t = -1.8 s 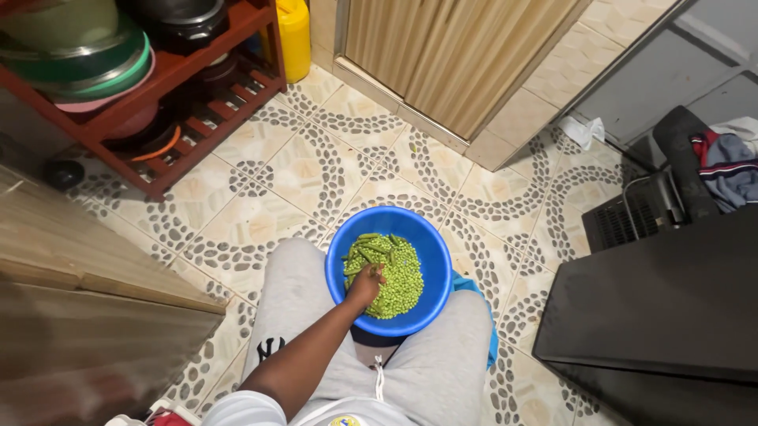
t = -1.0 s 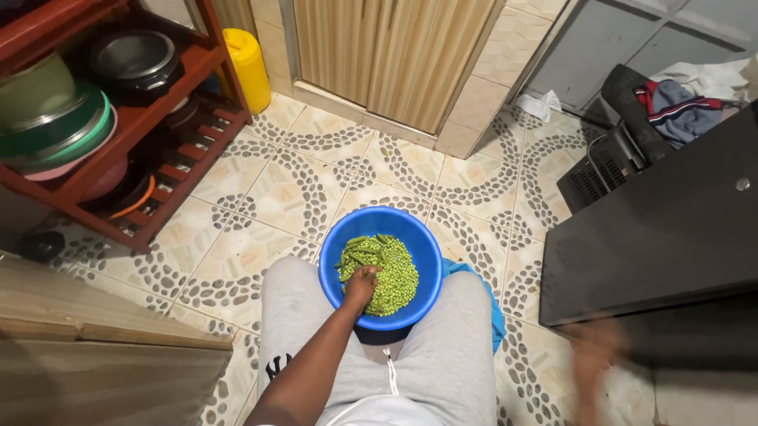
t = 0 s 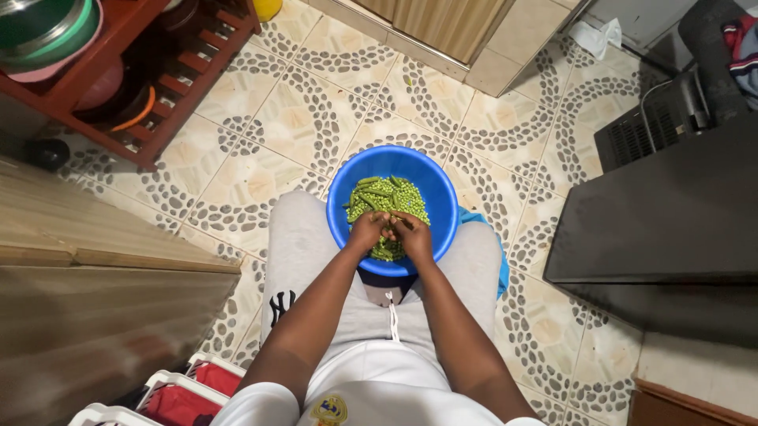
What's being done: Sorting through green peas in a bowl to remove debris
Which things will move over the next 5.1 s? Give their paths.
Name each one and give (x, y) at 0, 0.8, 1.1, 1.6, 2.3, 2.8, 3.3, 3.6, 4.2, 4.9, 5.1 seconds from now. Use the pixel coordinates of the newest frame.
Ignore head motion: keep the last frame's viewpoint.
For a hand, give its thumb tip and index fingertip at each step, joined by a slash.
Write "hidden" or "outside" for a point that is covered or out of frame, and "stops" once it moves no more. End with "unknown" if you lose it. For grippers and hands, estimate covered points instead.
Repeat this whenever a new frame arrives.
bunch of green pea pods: (378, 221) (368, 203) (365, 207) (378, 212) (378, 209) (371, 206) (366, 203) (380, 209) (382, 209) (378, 210) (376, 209)
left hand: (391, 216)/(393, 222) (367, 196)/(371, 199) (372, 202)/(377, 206) (391, 207)/(390, 206) (392, 210)/(394, 200) (374, 201)/(379, 197) (380, 198)/(378, 201) (392, 201)/(392, 203) (394, 206)/(386, 209) (387, 205)/(381, 210) (381, 204)/(378, 211)
right hand: (393, 220)/(394, 212) (395, 210)/(395, 208) (393, 201)/(397, 198) (392, 217)/(391, 218) (394, 209)/(396, 205) (408, 209)/(403, 197) (391, 200)/(391, 196) (393, 212)/(389, 209) (388, 227)/(393, 221) (396, 216)/(396, 221) (392, 216)/(394, 220)

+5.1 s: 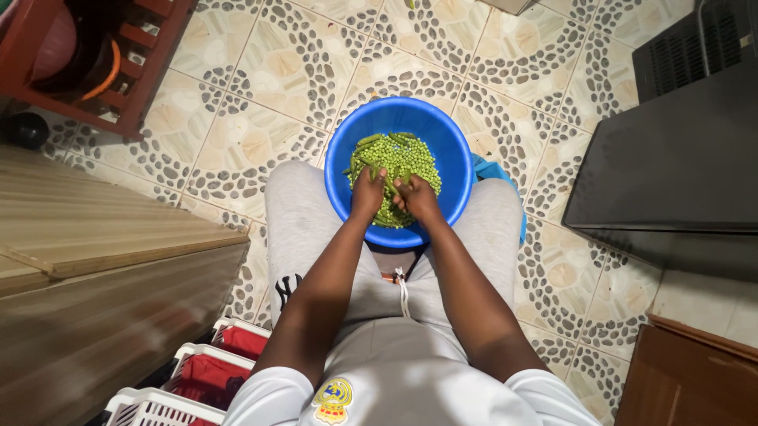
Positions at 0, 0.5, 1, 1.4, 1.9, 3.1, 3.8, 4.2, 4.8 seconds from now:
left hand: (381, 167)/(378, 176) (388, 175)/(390, 170) (388, 178)/(396, 171) (392, 173)/(397, 175) (378, 165)/(374, 168) (397, 174)/(391, 167) (394, 176)/(392, 166) (388, 172)/(382, 164) (396, 167)/(390, 170)
right hand: (394, 181)/(396, 185) (395, 179)/(397, 183) (411, 168)/(408, 171) (409, 161)/(402, 178) (389, 159)/(390, 153) (401, 175)/(399, 179) (397, 177)/(399, 175) (399, 185)/(395, 173) (396, 171)/(397, 174)

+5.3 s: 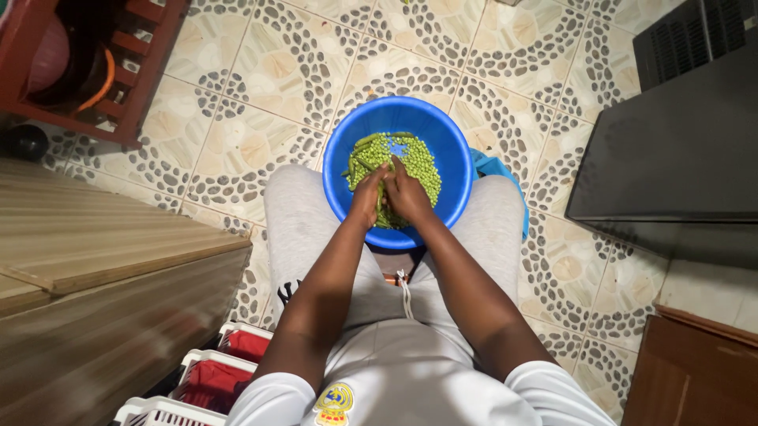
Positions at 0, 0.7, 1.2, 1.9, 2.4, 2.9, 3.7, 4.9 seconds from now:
bunch of green pea pods: (378, 181) (378, 173) (364, 166) (387, 184) (386, 181) (385, 181) (356, 171) (387, 182)
left hand: (386, 165)/(388, 173) (391, 169)/(387, 164) (377, 167)/(376, 163) (401, 181)/(396, 180) (403, 181)/(396, 177) (405, 181)/(399, 181) (363, 161)/(370, 164) (408, 176)/(406, 169)
right hand: (386, 175)/(392, 158) (394, 161)/(399, 162) (401, 158)/(401, 160) (396, 192)/(398, 173) (398, 194)/(402, 197) (408, 182)/(403, 195) (377, 147)/(371, 134) (398, 190)/(393, 188)

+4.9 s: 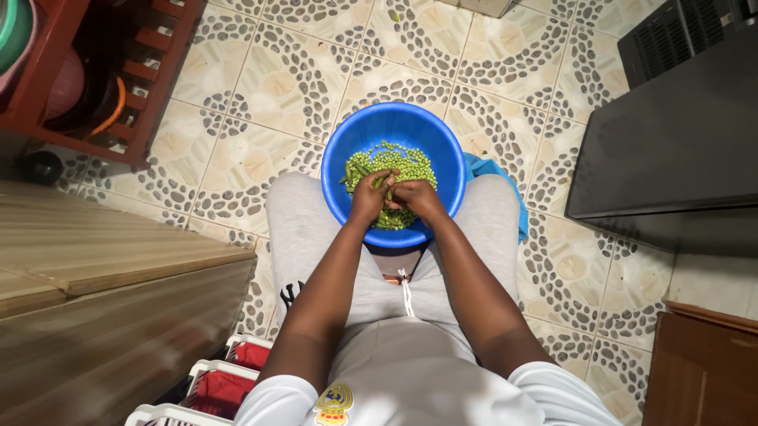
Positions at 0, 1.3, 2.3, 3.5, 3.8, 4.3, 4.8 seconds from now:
bunch of green pea pods: (379, 182) (372, 176) (350, 168) (378, 181) stops
left hand: (399, 175)/(397, 169) (387, 169)/(384, 174) (367, 162)/(362, 162) (393, 179)/(387, 183) (394, 176)/(390, 170) (388, 176)/(383, 179) (389, 175)/(388, 178)
right hand: (391, 191)/(386, 189) (388, 178)/(387, 181) (375, 199)/(375, 191) (387, 193)/(391, 195) (403, 179)/(400, 181) (395, 178)/(390, 172) (393, 176)/(388, 173)

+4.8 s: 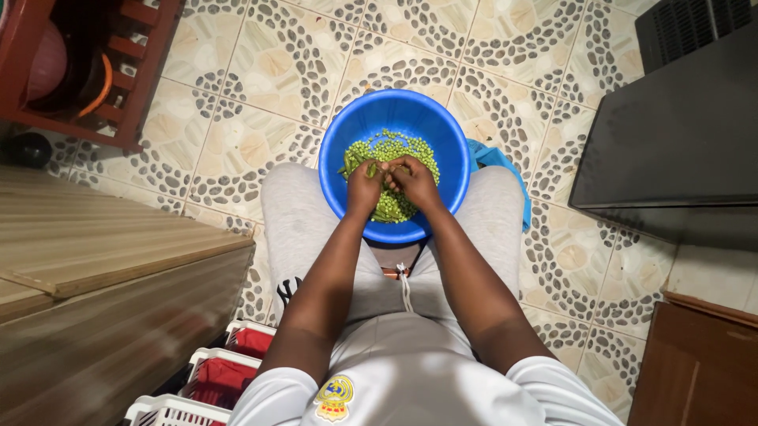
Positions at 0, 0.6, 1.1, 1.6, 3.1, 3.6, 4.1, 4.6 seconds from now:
bunch of green pea pods: (371, 170) (337, 161) (363, 168) (370, 169) (352, 159) (343, 159) (361, 166) (363, 164)
left hand: (386, 165)/(385, 169) (348, 153)/(342, 156) (382, 163)/(379, 164) (394, 169)/(386, 165) (363, 153)/(366, 152) (362, 149)/(358, 151) (384, 160)/(384, 163) (388, 160)/(384, 164)
right hand: (391, 167)/(386, 164) (375, 215)/(379, 211) (396, 173)/(394, 173) (385, 180)/(385, 185) (388, 174)/(383, 176) (373, 183)/(372, 181) (385, 177)/(380, 176) (388, 164)/(392, 177)

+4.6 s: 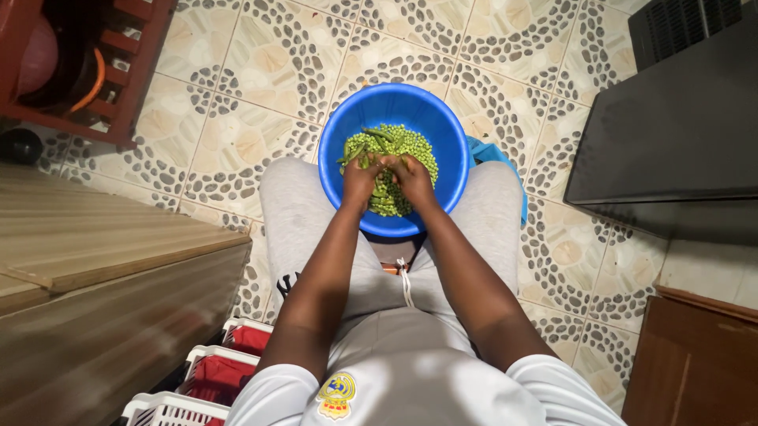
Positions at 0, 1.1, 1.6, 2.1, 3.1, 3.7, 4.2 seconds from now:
bunch of green pea pods: (362, 160) (356, 162) (367, 163) (372, 165) (368, 161) (384, 166) (534, 180)
left hand: (387, 156)/(383, 160) (377, 156)/(368, 158) (386, 159)/(380, 157) (385, 163)/(380, 165) (380, 154)/(377, 153) (338, 151)/(367, 144) (358, 157)/(340, 141)
right hand: (388, 159)/(391, 172) (391, 182)/(389, 178) (389, 174)/(384, 173) (398, 167)/(395, 171) (405, 166)/(397, 145) (390, 160)/(392, 146) (515, 173)/(528, 172)

